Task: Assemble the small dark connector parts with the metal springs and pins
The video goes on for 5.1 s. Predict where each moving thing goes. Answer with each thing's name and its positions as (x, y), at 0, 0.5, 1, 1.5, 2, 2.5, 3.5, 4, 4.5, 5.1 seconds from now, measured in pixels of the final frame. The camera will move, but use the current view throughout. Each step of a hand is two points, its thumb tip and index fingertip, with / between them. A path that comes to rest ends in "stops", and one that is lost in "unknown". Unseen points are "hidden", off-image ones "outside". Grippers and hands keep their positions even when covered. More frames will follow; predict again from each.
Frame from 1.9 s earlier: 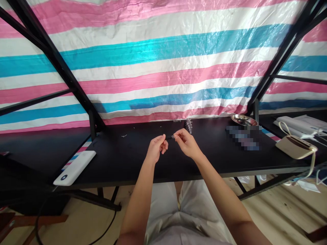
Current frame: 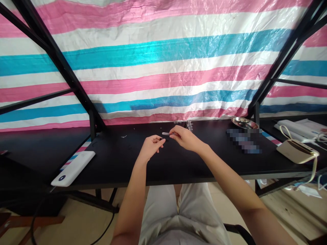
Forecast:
small black connector insert: (166, 140) hidden hidden hidden hidden (186, 135) (186, 139) (186, 138) (186, 137) (184, 134)
small translucent connector sleeve: (167, 133) (172, 139) (175, 143) (181, 141) (187, 138) (191, 136) (195, 140) (194, 139) (193, 137) (190, 136)
left hand: (166, 140)/(164, 141) (162, 151)/(165, 151) (176, 145)/(176, 145) (185, 137)/(186, 136) (185, 136)/(186, 135) (184, 137)/(185, 135) (177, 135)/(179, 134) (186, 141)/(188, 132) (185, 139)/(186, 135) (181, 134)/(181, 133)
right hand: (172, 136)/(170, 136) (166, 149)/(165, 150) (177, 143)/(176, 143) (187, 137)/(187, 137) (187, 137)/(187, 138) (191, 137)/(191, 137) (195, 141)/(195, 140) (194, 140)/(194, 138) (192, 137)/(193, 136) (190, 139)/(189, 138)

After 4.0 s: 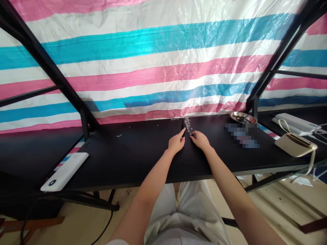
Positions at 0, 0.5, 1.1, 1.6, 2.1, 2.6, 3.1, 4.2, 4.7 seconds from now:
small black connector insert: (183, 136) (183, 135) (181, 131) (181, 131) (182, 132) (185, 135) (185, 134) (153, 125) (150, 126)
small translucent connector sleeve: (192, 135) (190, 134) (187, 133) (186, 132) (185, 132) (186, 134) (185, 134) (153, 125) (150, 126)
left hand: (184, 139)/(185, 129) (183, 137)/(184, 132) (178, 131)/(178, 130) (178, 130)/(178, 130) (180, 131)/(180, 132) (184, 133)/(183, 133) (186, 135)/(184, 134) (155, 129)/(155, 128) (149, 130)/(148, 131)
right hand: (191, 136)/(192, 135) (190, 134)/(191, 132) (188, 136)/(187, 135) (188, 134)/(185, 133) (188, 134)/(184, 132) (188, 136)/(184, 130) (188, 139)/(183, 130) (187, 138)/(182, 132) (187, 138)/(182, 133)

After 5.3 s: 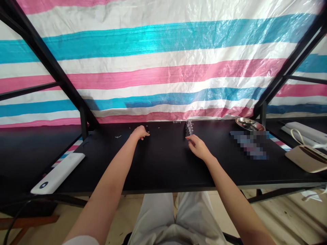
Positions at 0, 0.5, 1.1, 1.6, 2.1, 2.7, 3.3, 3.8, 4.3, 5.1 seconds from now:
small black connector insert: hidden hidden (186, 134) (179, 133) (168, 139) (171, 141) (170, 137) (170, 138) (175, 140) (177, 141)
small translucent connector sleeve: hidden (191, 135) (191, 135) (191, 135) (191, 135) (189, 138) (179, 140) stops
left hand: (150, 136)/(146, 136) (160, 141)/(155, 141) (186, 142)/(186, 131) (179, 133)/(178, 132) (169, 138)/(168, 138) (170, 139)/(169, 139) (168, 135)/(168, 137) (169, 136)/(168, 139) (172, 139)/(173, 138) (175, 142)/(175, 141)
right hand: (190, 143)/(185, 140) (191, 143)/(186, 142) (191, 143)/(189, 141) (188, 142)/(189, 138) (186, 142)/(188, 136) (188, 141)/(186, 137) (184, 146)/(181, 145) (184, 146)/(181, 145) (186, 142)/(184, 138) (186, 142)/(182, 137)

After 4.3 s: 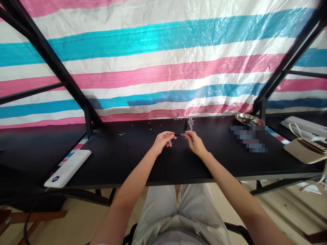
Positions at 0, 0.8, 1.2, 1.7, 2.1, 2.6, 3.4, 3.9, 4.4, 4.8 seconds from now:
small black connector insert: (176, 135) (178, 136) (180, 137) (180, 138) (180, 139) (176, 138) (156, 126) stops
small translucent connector sleeve: (183, 135) (181, 136) (181, 137) (181, 138) (181, 139) (177, 138) (156, 126) stops
left hand: (174, 135)/(174, 134) (176, 137)/(177, 137) (177, 140)/(178, 138) (178, 140)/(177, 139) (178, 139)/(177, 140) (174, 134)/(174, 139) (145, 131)/(146, 132) (146, 131)/(147, 131) (147, 130)/(148, 131) (156, 130)/(158, 132)
right hand: (187, 137)/(185, 133) (187, 137)/(184, 133) (187, 137)/(183, 133) (185, 139)/(179, 134) (182, 141)/(178, 136) (178, 140)/(176, 140) (156, 129)/(155, 128) (154, 130)/(155, 130) (158, 134)/(159, 131) (174, 142)/(176, 140)

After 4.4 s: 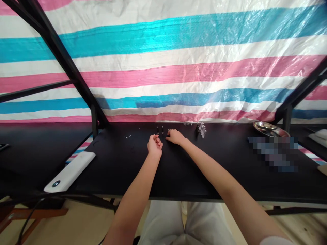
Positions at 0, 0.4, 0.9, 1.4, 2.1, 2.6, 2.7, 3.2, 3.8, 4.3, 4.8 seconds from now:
small black connector insert: hidden hidden hidden hidden (196, 137) (185, 141) (186, 141) (185, 142) (185, 143) stops
small translucent connector sleeve: hidden hidden (203, 135) (204, 135) (202, 137) (191, 141) (190, 141) (189, 143) (189, 144) (187, 143) (185, 143)
left hand: (155, 135)/(157, 136) (165, 136)/(167, 137) (186, 148)/(185, 151) (199, 144)/(199, 134) (194, 138)/(193, 138) (183, 139)/(181, 139) (184, 139)/(182, 140) (185, 141)/(182, 140) (187, 143)/(186, 142) stops
right hand: (167, 139)/(168, 136) (184, 149)/(186, 147) (204, 142)/(208, 141) (203, 137)/(205, 137) (201, 140)/(202, 140) (193, 145)/(194, 145) (193, 145)/(194, 145) (194, 145)/(194, 144) (191, 145)/(191, 145) (188, 146)/(185, 143) (189, 148)/(184, 143)

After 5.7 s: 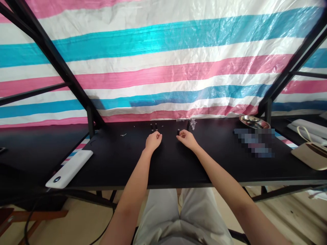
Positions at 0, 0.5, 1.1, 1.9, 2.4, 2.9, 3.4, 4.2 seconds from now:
small black connector insert: (178, 133) (162, 126) stops
small translucent connector sleeve: (178, 133) (162, 126) stops
left hand: (161, 135)/(161, 139) (162, 136)/(162, 139) (164, 136)/(165, 140) (159, 132)/(160, 134) (159, 132)/(159, 134) (165, 135)/(164, 139) (181, 143)/(182, 144) (188, 131)/(190, 124)
right hand: (177, 137)/(179, 137) (163, 129)/(164, 130) (161, 131)/(161, 131) (163, 132)/(163, 131) (167, 136)/(166, 135) (180, 137)/(180, 138) (194, 132)/(195, 133) (193, 130)/(194, 129)

